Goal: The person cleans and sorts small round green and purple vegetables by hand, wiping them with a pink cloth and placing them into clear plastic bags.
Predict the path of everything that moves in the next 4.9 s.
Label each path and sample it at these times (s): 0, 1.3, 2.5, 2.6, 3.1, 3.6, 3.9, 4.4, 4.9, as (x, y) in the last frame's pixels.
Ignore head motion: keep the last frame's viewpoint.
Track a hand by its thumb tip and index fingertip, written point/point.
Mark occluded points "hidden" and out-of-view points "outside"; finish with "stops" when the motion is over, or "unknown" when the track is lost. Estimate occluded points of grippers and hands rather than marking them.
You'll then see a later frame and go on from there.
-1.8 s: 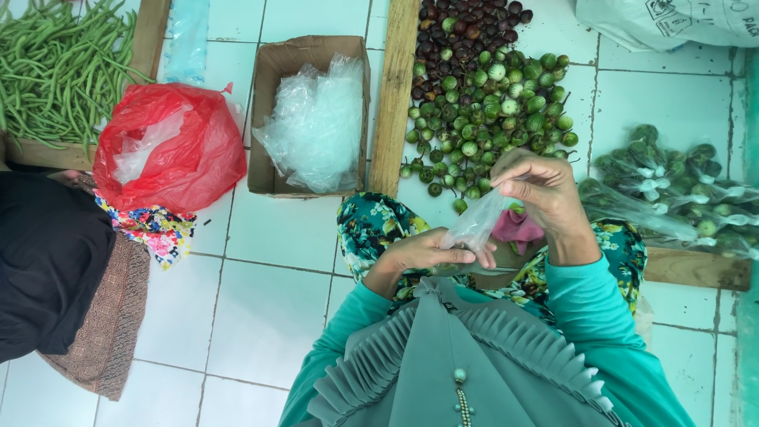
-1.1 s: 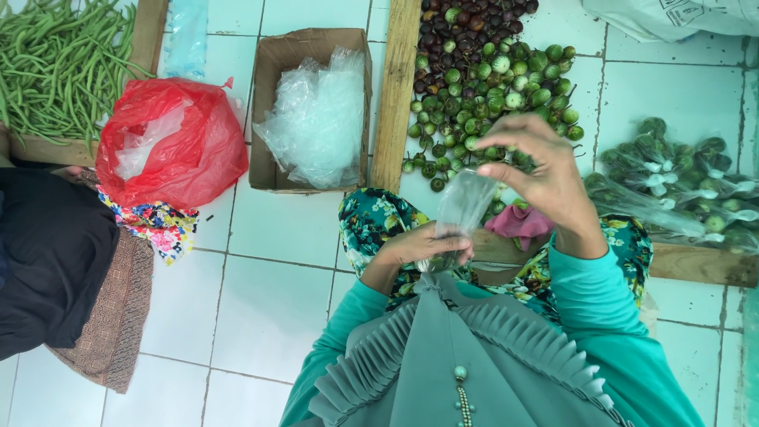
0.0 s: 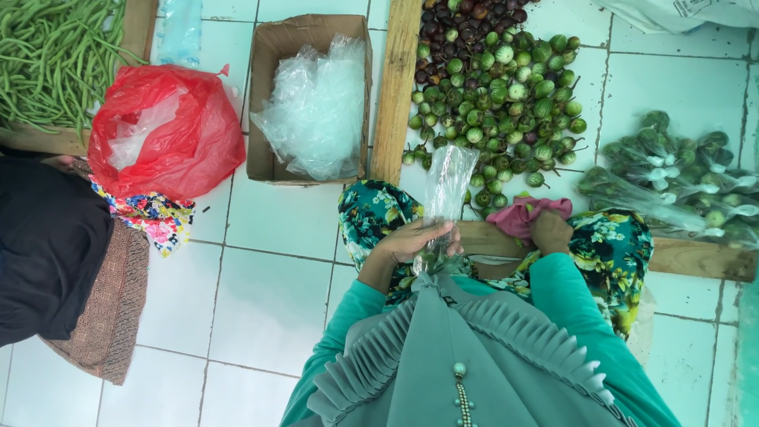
clear plastic bag of green vegetables: (441, 219) (452, 233) (454, 245) (453, 244) (450, 252) (444, 243) (443, 250) (444, 245) (444, 252)
pink cloth: (528, 217) (551, 208) stops
left hand: (455, 223)/(461, 245) (468, 237)/(465, 261) (470, 247)/(456, 268) (465, 244)/(452, 265) (472, 256)/(448, 275) (450, 253)/(447, 269) (454, 256)/(443, 283) (463, 247)/(454, 272) (467, 255)/(455, 276)
right hand: (535, 222)/(539, 224) (482, 196)/(481, 169) (494, 206)/(494, 211) (497, 202)/(496, 206) (464, 236)/(456, 235) (501, 217)/(488, 202) (482, 243)/(479, 240) (499, 199)/(509, 203) (472, 230)/(456, 227)

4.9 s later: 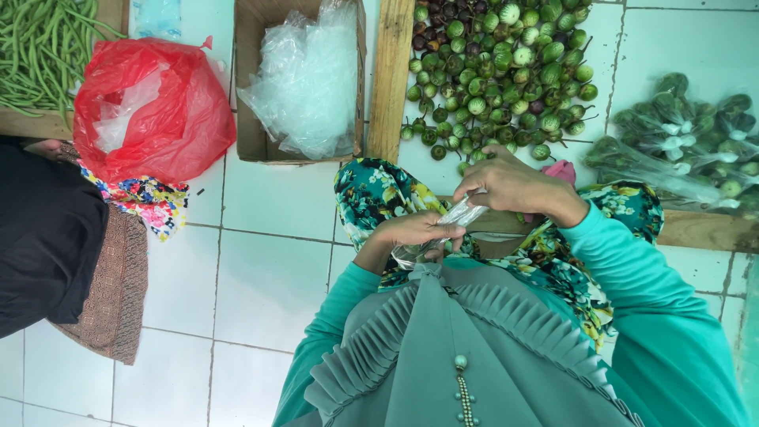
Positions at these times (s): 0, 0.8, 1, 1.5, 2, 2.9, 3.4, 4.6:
clear plastic bag of green vegetables: (441, 228) (440, 222) (436, 223) (434, 233) (435, 228) (467, 203) (452, 197) (430, 218)
left hand: (465, 231)/(453, 252) (456, 211)/(450, 245) (447, 205)/(444, 240) (454, 208)/(451, 249) (453, 217)/(457, 237) (476, 199)/(486, 202) (459, 189)/(467, 198) (448, 187)/(448, 205)
right hand: (470, 204)/(454, 201) (502, 168)/(486, 175) (512, 170)/(497, 169) (464, 217)/(463, 209) (482, 187)/(502, 180) (446, 148)/(442, 132) (445, 176)/(446, 176) (462, 200)/(437, 178)

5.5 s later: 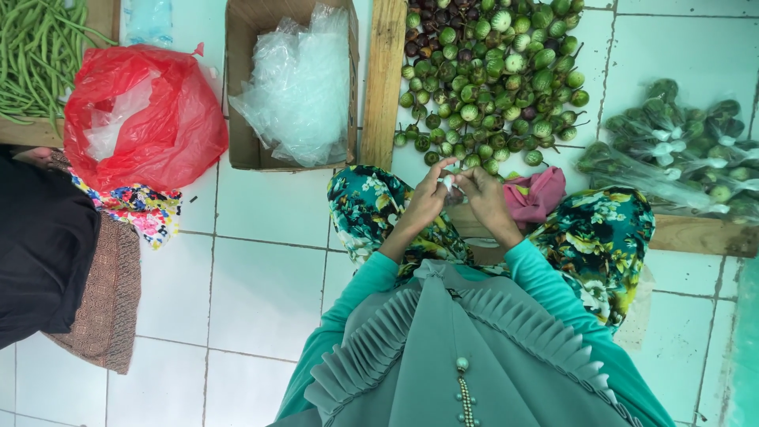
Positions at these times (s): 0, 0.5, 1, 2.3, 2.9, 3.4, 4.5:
clear plastic bag of green vegetables: (451, 193) (451, 201) (454, 209) (444, 208) (459, 207) (570, 183) (651, 171)
clear plastic bag of green vegetables: (629, 174) (629, 174) (629, 174) (629, 174) (629, 174) (629, 174) (671, 179)
left hand: (448, 178)/(455, 157) (447, 182)/(448, 184) (455, 202)/(448, 201) (436, 200)/(446, 194) (459, 201)/(458, 192) (577, 179)/(585, 172) (634, 179)/(663, 150)
right hand: (453, 178)/(453, 179) (454, 192)/(453, 189) (456, 201)/(457, 196) (451, 195)/(453, 192) (462, 192)/(456, 188) (583, 173)/(578, 163) (679, 170)/(669, 166)

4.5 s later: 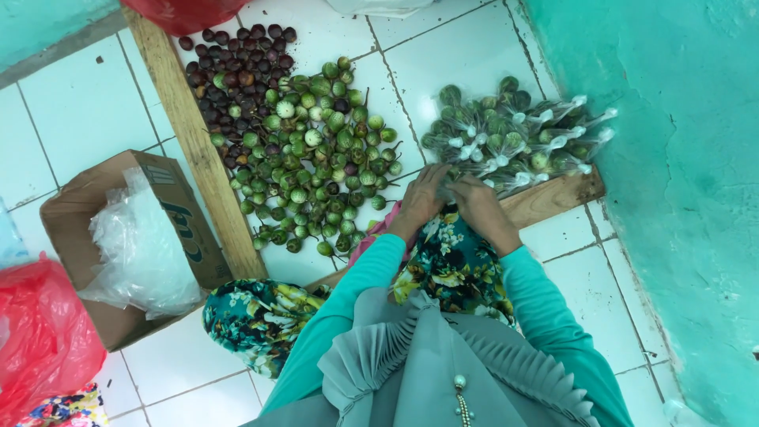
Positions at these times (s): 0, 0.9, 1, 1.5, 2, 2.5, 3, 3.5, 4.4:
clear plastic bag of green vegetables: (472, 185) (353, 279) (351, 297) (378, 325) (360, 325) (368, 313) (372, 280) (375, 284) (369, 285)
left hand: (444, 198)/(450, 166) (369, 280)/(369, 289) (368, 298)/(368, 300) (365, 345)/(372, 347) (356, 326)/(354, 345) (354, 323)/(357, 290) (357, 263)/(361, 257) (364, 281)/(359, 280) (356, 275)/(361, 273)
right hand: (453, 189)/(446, 188) (363, 277)/(322, 282) (353, 304)/(303, 314) (387, 330)/(407, 341) (348, 331)/(327, 323) (348, 297)/(359, 310) (353, 284)/(348, 268) (363, 276)/(360, 273) (355, 281)/(344, 262)

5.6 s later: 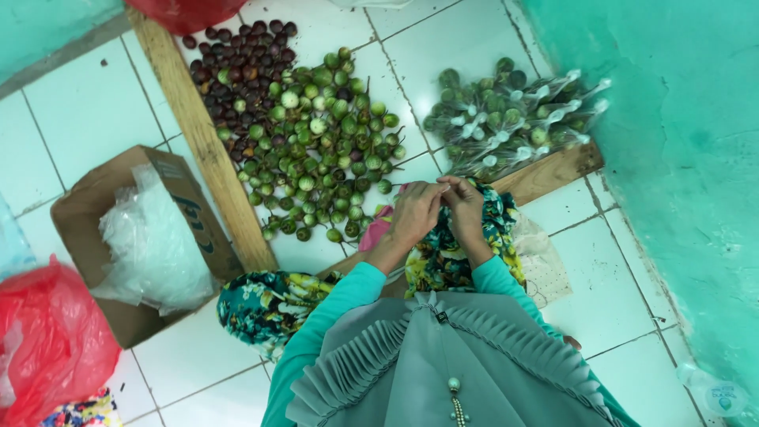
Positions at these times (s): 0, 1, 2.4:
clear plastic bag of green vegetables: (441, 198) (523, 144) hidden
pink cloth: (381, 227) (381, 227) (402, 222)
left hand: (441, 195)/(446, 189) (487, 186)/(494, 173) (345, 266)/(351, 257)
right hand: (444, 185)/(437, 178) (540, 137)/(542, 116) (397, 206)/(388, 203)

